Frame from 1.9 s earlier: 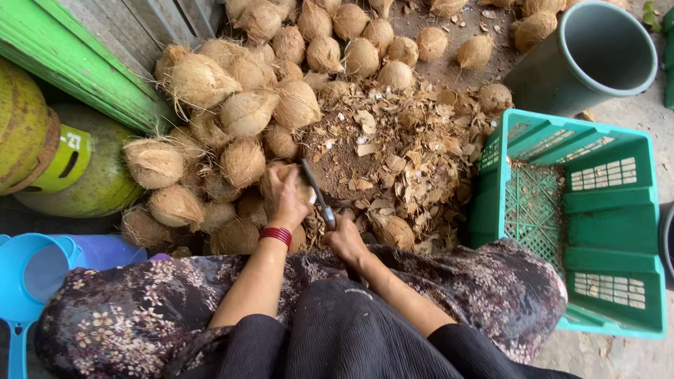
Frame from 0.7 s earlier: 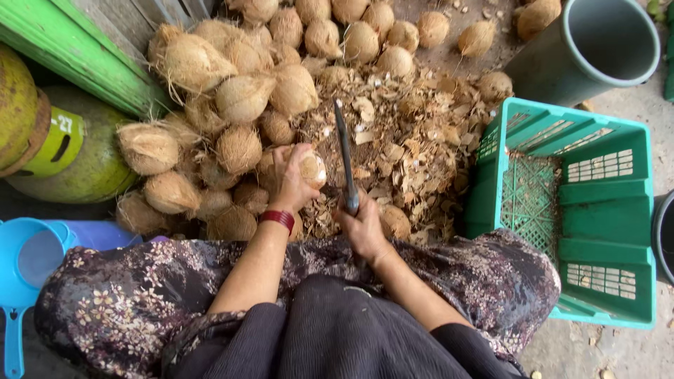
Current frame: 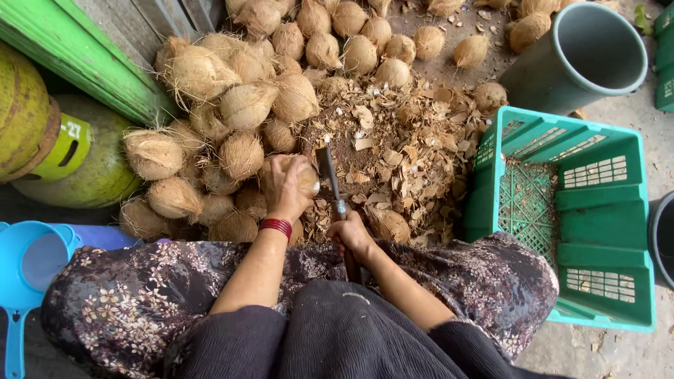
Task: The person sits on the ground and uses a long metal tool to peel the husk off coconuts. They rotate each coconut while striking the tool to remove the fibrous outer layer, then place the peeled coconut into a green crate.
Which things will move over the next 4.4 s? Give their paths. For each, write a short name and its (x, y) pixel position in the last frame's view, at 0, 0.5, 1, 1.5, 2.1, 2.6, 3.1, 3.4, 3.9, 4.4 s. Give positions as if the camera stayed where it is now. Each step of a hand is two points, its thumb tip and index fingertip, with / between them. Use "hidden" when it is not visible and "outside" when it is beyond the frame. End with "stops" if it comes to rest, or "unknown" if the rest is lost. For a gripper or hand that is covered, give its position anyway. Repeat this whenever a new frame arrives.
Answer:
left hand: (313, 198)/(305, 158) (319, 200)/(312, 156) (319, 201)/(310, 157) (317, 198)/(309, 154) (317, 197)/(308, 152) (318, 201)/(302, 143) (318, 199)/(295, 145) (318, 199)/(299, 148) (314, 199)/(307, 151) (305, 197)/(292, 140)

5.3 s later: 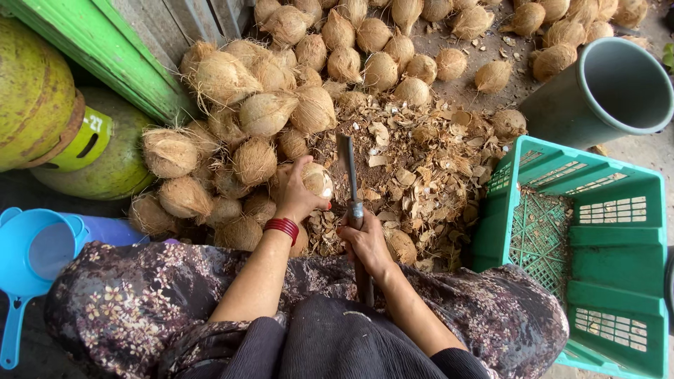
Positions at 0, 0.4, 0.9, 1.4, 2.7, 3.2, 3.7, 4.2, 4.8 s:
long metal machete: (355, 207) (337, 209) (359, 199) (348, 214) (354, 210) (358, 212) (352, 216) (353, 208) (349, 212)
right hand: (343, 228)/(346, 227) (329, 237)/(335, 232) (345, 227)/(349, 226) (340, 238)/(343, 232) (349, 233)/(348, 228) (347, 234)/(352, 230) stops

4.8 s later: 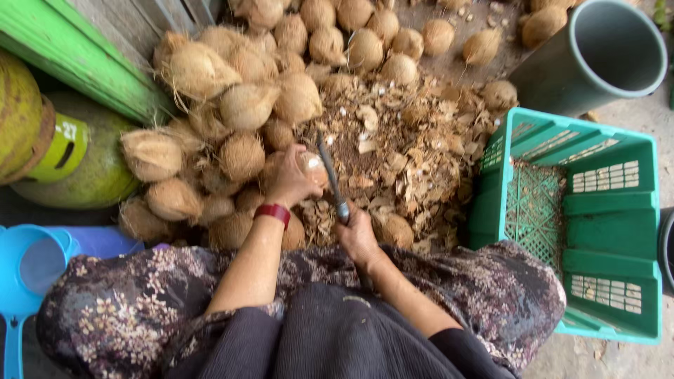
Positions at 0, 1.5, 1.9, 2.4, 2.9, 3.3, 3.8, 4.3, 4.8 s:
partly peeled coconut: (307, 172) (299, 178) (306, 178) (303, 180) (302, 180) (303, 178) (300, 178) (299, 177) (285, 175)
left hand: (320, 196)/(304, 153) (329, 189)/(311, 157) (318, 202)/(302, 154) (314, 204)/(300, 157) (314, 207)/(298, 156) (310, 207)/(300, 155) (316, 209)/(299, 148) (320, 200)/(289, 144) (305, 170)/(247, 144)
right hand: (338, 231)/(334, 224) (336, 235)/(331, 229) (341, 234)/(338, 230) (337, 236)/(339, 235) (336, 235)/(338, 234) (338, 237)/(340, 236) (335, 241)/(337, 240) (335, 241)/(335, 239) (342, 238)/(335, 234)

